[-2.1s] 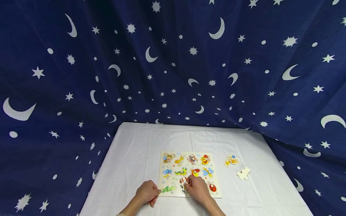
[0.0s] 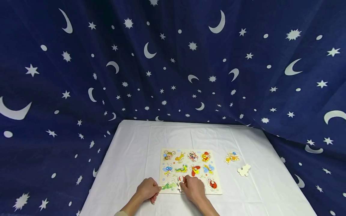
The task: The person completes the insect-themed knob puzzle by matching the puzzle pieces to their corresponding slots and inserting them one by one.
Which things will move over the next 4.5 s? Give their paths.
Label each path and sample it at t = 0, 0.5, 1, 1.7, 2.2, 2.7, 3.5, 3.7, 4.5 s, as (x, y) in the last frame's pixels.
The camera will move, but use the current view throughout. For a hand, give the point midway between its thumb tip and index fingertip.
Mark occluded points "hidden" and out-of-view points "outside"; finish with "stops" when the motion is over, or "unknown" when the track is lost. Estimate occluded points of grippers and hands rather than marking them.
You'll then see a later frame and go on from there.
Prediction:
orange ant puzzle piece: (231, 159) (231, 159) (231, 159) (231, 159) (231, 159) (231, 159) (229, 156) (229, 156) (221, 157)
right hand: (186, 186) (188, 186) (187, 186) (196, 175) (209, 170) (221, 166) (234, 161) (234, 162) (228, 160)

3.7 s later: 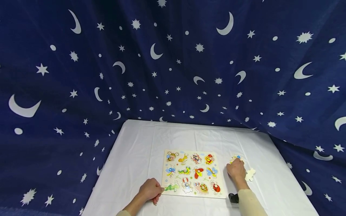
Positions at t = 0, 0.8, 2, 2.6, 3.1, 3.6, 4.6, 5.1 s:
orange ant puzzle piece: (234, 159) (226, 161) (214, 156) (205, 154) (199, 155) (190, 156) (182, 159) (181, 160)
right hand: (239, 166) (232, 164) (220, 158) (210, 156) (203, 156) (195, 157) (186, 160) (185, 161)

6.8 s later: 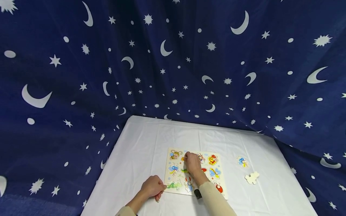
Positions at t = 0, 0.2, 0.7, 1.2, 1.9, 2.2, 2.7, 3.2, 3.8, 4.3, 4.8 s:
blue mosquito puzzle piece: (242, 161) (242, 161) (242, 161) (242, 161) (242, 161) (242, 161) (241, 159) (242, 160) (234, 159) (231, 159) (225, 156)
right hand: (189, 159) (189, 159) (195, 158) (207, 158) (228, 159) (236, 160) (246, 164) (252, 167) (242, 164) (239, 163) (232, 159)

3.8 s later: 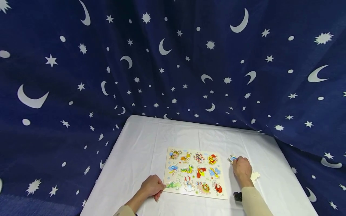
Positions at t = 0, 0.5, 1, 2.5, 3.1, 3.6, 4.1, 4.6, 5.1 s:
blue mosquito puzzle piece: (234, 159) (231, 159) (225, 155) (199, 155) (191, 158) (184, 160) (178, 162) (173, 168) (171, 168)
right hand: (242, 163) (239, 163) (232, 158) (206, 158) (197, 162) (190, 163) (184, 166) (179, 171) (177, 172)

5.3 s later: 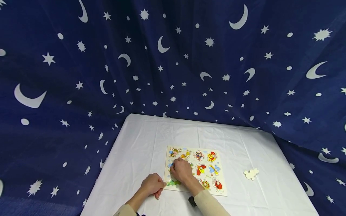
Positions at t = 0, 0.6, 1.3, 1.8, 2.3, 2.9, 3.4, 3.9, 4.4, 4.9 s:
right hand: (177, 170) (184, 167) (200, 166) (210, 165) (224, 167) (239, 174) (253, 179) (256, 179) (260, 177) (256, 174)

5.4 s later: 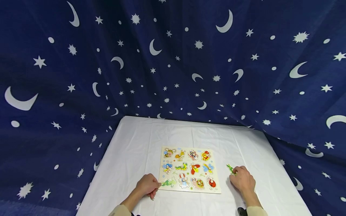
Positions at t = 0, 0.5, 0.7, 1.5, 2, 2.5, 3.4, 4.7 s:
green grasshopper puzzle piece with white back: (231, 169) (230, 169) (226, 168) (211, 166) (202, 165) (190, 166) (170, 177) (165, 183)
right hand: (240, 177) (238, 173) (235, 172) (219, 168) (209, 167) (197, 168) (177, 178) (170, 184)

